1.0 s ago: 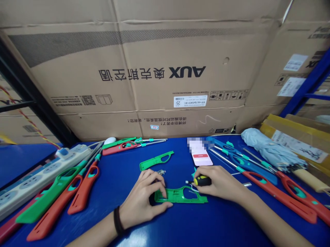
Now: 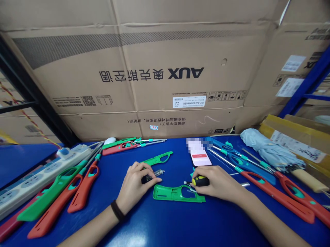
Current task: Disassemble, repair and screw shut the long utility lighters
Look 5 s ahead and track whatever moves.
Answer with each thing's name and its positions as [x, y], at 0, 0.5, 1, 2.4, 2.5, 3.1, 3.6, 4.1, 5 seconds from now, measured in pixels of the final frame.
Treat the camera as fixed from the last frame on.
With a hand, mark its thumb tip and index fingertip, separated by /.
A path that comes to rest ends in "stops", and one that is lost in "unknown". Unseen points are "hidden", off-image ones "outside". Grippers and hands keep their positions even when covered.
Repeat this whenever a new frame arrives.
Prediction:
green lighter casing half (lower shell): [178, 194] [178, 196] [180, 214] [178, 204] [176, 198] [174, 196] [174, 196] [174, 196] [185, 192]
black and yellow screwdriver: [201, 181] [200, 180] [205, 173] [203, 174] [205, 173] [193, 188] [191, 187] [190, 189] [204, 175]
piezo igniter with white wires and metal nozzle: [189, 185] [189, 185] [189, 185] [191, 177] [192, 176] [181, 191] [180, 189] [180, 191] [183, 196]
left hand: [161, 179]/[155, 180] [171, 208]/[167, 191] [170, 225]/[169, 206] [172, 213]/[173, 200] [170, 206]/[171, 194] [175, 205]/[174, 192] [175, 204]/[174, 191] [173, 203]/[176, 189] [174, 200]/[182, 191]
right hand: [195, 185]/[194, 183] [197, 183]/[193, 181] [196, 175]/[196, 176] [193, 178]/[193, 176] [193, 176]/[193, 175] [186, 191]/[183, 191] [186, 191]/[183, 190] [187, 193]/[180, 191] [203, 178]/[190, 173]

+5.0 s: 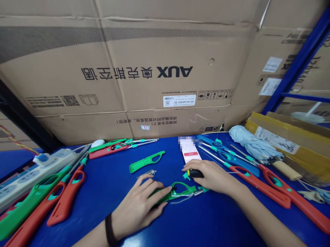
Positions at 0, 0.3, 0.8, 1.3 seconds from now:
green lighter casing half (lower shell): [177, 191] [175, 194] [169, 195] [169, 196]
black and yellow screwdriver: [195, 174] [193, 175] [190, 183] [190, 188]
small teal plastic trigger: [186, 176] [184, 177] [178, 185] [177, 188]
right hand: [195, 176]/[182, 172] [190, 179]/[184, 177] [187, 188]/[184, 185] [187, 193]/[187, 192]

